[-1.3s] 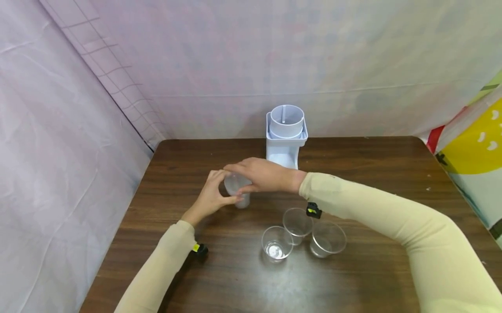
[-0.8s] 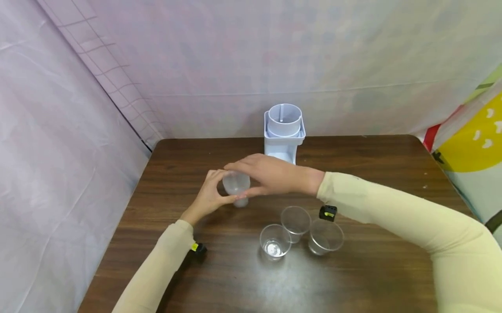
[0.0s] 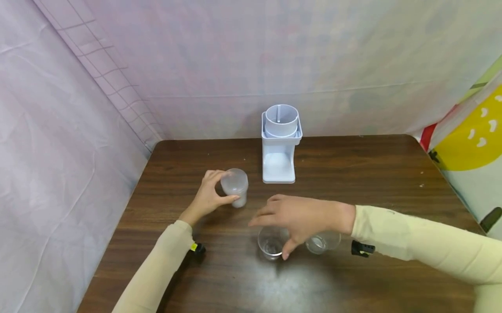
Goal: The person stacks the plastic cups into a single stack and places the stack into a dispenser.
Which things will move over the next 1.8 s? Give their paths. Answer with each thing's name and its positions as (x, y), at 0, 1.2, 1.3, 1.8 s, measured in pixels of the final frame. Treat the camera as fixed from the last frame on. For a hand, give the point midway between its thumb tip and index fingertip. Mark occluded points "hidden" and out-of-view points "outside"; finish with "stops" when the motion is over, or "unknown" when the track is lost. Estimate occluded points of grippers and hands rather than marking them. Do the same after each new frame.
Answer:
clear plastic cup: (272, 242) (263, 236) (261, 231) (245, 195)
right hand: (272, 238) (262, 228) (260, 223) (248, 188)

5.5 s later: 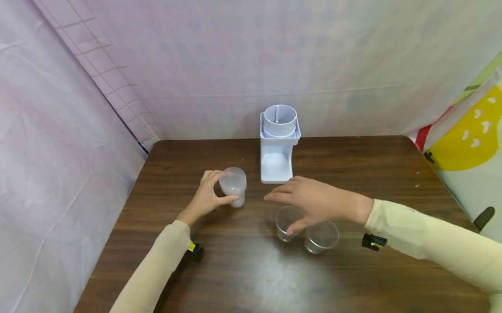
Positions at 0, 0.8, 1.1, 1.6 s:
right hand: (281, 213) (291, 220) (291, 221) (291, 212)

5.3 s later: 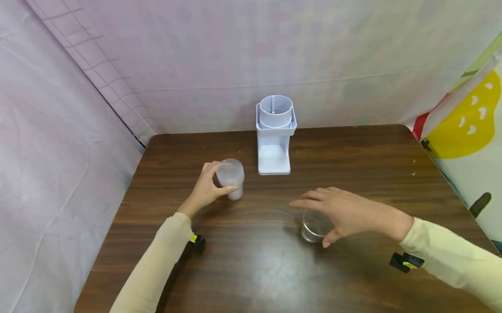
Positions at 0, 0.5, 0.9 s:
clear plastic cup: (316, 225) (310, 219) (287, 185)
right hand: (312, 223) (305, 212) (286, 177)

